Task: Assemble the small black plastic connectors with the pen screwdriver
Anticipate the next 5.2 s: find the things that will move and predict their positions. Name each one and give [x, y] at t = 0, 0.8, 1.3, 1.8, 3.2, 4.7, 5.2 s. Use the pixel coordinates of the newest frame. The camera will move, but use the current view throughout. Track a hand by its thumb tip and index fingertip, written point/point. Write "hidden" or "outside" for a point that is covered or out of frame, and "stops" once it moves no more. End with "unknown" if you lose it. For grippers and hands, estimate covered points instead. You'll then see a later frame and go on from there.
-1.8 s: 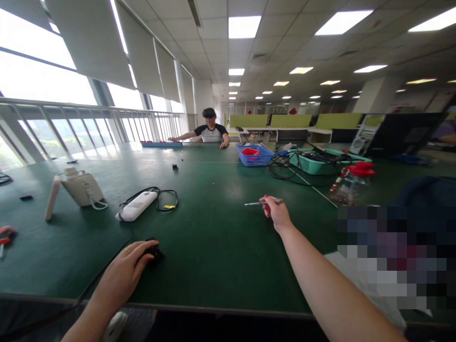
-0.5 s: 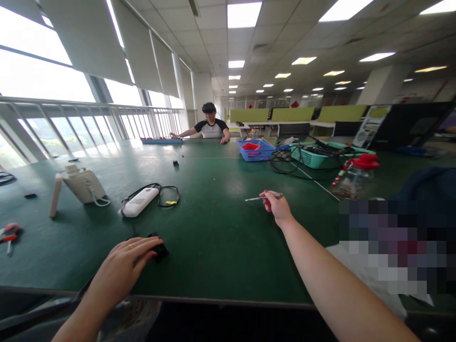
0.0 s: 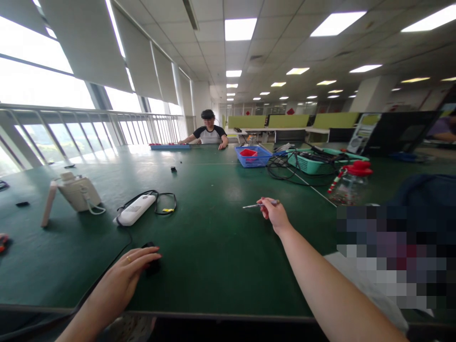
silver pen screwdriver: [261, 204] [260, 205] [260, 205] [260, 205] [244, 214] [241, 218] [245, 212]
black plastic connector housing: [152, 265] [151, 261] [155, 260] [155, 261] [228, 211] stops
left hand: [146, 263]/[160, 256] [140, 252]/[144, 238] [148, 266]/[160, 247] [153, 268]/[158, 250] [232, 216]/[233, 207] stops
right hand: [261, 198]/[257, 204] [260, 198]/[258, 205] [260, 198]/[257, 204] [259, 198]/[257, 205] [241, 212]/[237, 212] [233, 216]/[236, 222] [238, 210]/[239, 215]

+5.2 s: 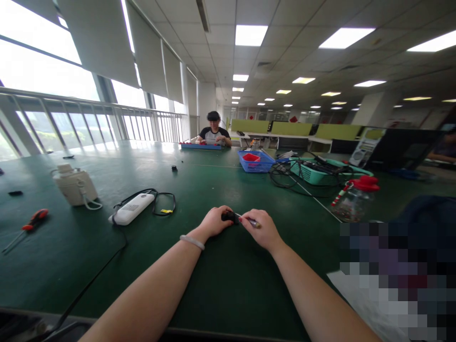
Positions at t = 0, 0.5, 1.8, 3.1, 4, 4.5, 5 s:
silver pen screwdriver: [247, 220] [245, 223] [254, 214] [250, 216] [268, 209] [264, 211] [251, 218]
small round black connector insert: hidden hidden [247, 216] [247, 216] [247, 216] [246, 216] [233, 217]
flat black connector cover: hidden hidden hidden hidden hidden [223, 209] [217, 216]
left hand: [232, 223]/[232, 213] [232, 223]/[233, 213] [231, 226]/[233, 214] [232, 226]/[234, 213] [229, 220]/[236, 212] [220, 211]/[227, 204] [217, 213]/[220, 214]
right hand: [241, 218]/[241, 223] [237, 222]/[239, 229] [250, 209]/[249, 214] [246, 214]/[243, 218] [268, 203]/[264, 208] [263, 205]/[260, 210] [246, 216]/[245, 220]

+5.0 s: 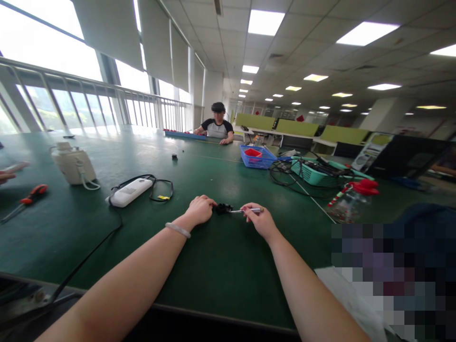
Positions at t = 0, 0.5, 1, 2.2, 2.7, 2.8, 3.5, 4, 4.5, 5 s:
silver pen screwdriver: [247, 210] [257, 205] [259, 206] [249, 209] stops
black plastic connector housing: [221, 208] [229, 211] [207, 238] [147, 235] [147, 235] [147, 235] [147, 235] [146, 238] stops
flat black connector cover: [213, 206] hidden hidden [121, 226] [119, 227] [121, 227] [136, 229] [136, 229] [135, 229] hidden
left hand: [213, 203]/[216, 205] [237, 214]/[232, 206] [205, 242]/[213, 235] [134, 226]/[131, 216] [128, 228]/[130, 214] [127, 227]/[131, 213] [146, 231]/[143, 224] [148, 231]/[149, 220] [136, 231]/[142, 217] [141, 237]/[148, 226]
right hand: [242, 207]/[240, 211] [259, 197]/[255, 205] [259, 199]/[255, 206] [250, 201]/[245, 210] stops

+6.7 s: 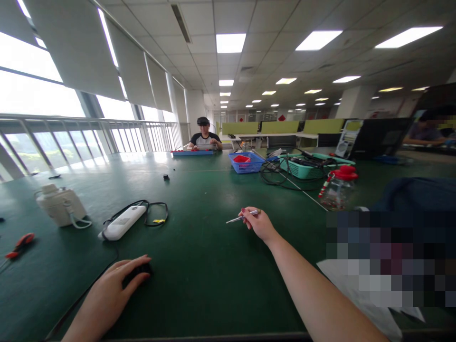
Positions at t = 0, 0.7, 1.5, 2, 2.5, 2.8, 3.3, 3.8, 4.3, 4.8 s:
black plastic connector housing: [144, 271] [141, 273] [151, 271] [152, 277] [146, 279] [142, 282] [143, 284] [229, 232] [227, 220] [224, 221]
left hand: [147, 272]/[149, 258] [131, 271]/[140, 255] [145, 274]/[156, 259] [152, 282]/[161, 263] [145, 284]/[156, 269] [140, 288]/[152, 267] [139, 288]/[153, 271] [227, 233]/[233, 225] [229, 225]/[229, 214] [227, 225]/[227, 215]

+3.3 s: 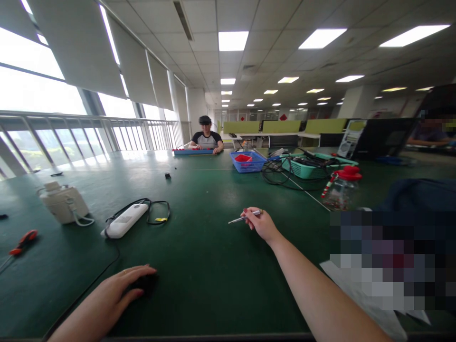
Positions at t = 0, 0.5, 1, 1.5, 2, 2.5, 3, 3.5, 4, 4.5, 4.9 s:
silver pen screwdriver: [246, 218] [248, 210] [251, 212] [242, 218] [233, 229] [235, 225] [233, 226] [235, 223] [235, 225] [235, 221] [242, 213]
black plastic connector housing: [146, 283] [232, 232] [230, 220] [226, 221] stops
left hand: [142, 287]/[156, 270] [230, 234]/[236, 225] [231, 225]/[232, 214] [229, 226]/[230, 215] [226, 226]/[230, 216] [227, 225]/[229, 216] [225, 223]/[227, 212] [226, 222]/[228, 212] [225, 223]/[227, 213] [226, 223]/[226, 211] [226, 224]/[228, 214]
right hand: [244, 210]/[242, 219] [246, 207]/[243, 210] [249, 202]/[247, 215] [238, 212]/[237, 222] [225, 225]/[230, 233] [224, 222]/[230, 233] [225, 223]/[227, 231] [230, 220]/[231, 229] [231, 221]/[233, 230] [230, 220]/[230, 226] [238, 214]/[237, 213]

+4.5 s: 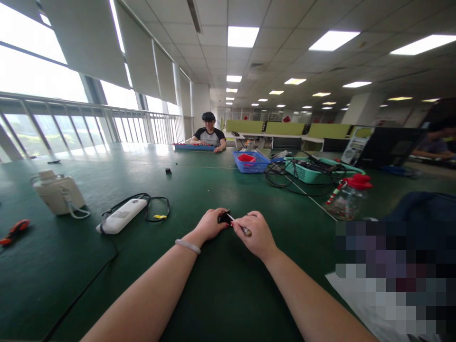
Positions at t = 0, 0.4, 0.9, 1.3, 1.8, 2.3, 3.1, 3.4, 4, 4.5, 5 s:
silver pen screwdriver: [239, 224] [245, 215] [251, 215] [252, 214] [248, 216] [238, 220] [234, 221] [244, 214] [244, 215] [253, 209] [249, 213]
left hand: [227, 224]/[227, 211] [227, 225]/[230, 214] [230, 229]/[231, 217] [229, 229]/[232, 217] [230, 230]/[231, 216] [231, 229]/[232, 219] [231, 227]/[231, 221] [232, 230]/[232, 218] [231, 224]/[236, 215] [214, 214]/[221, 207] [226, 215]/[223, 212]
right hand: [234, 222]/[232, 228] [241, 216]/[240, 215] [249, 207]/[245, 215] [251, 209]/[250, 209] [248, 214]/[249, 203] [234, 223]/[233, 220] [231, 224]/[230, 221] [243, 213]/[244, 209] [240, 216]/[242, 214] [253, 207]/[253, 208] [247, 213]/[245, 214]

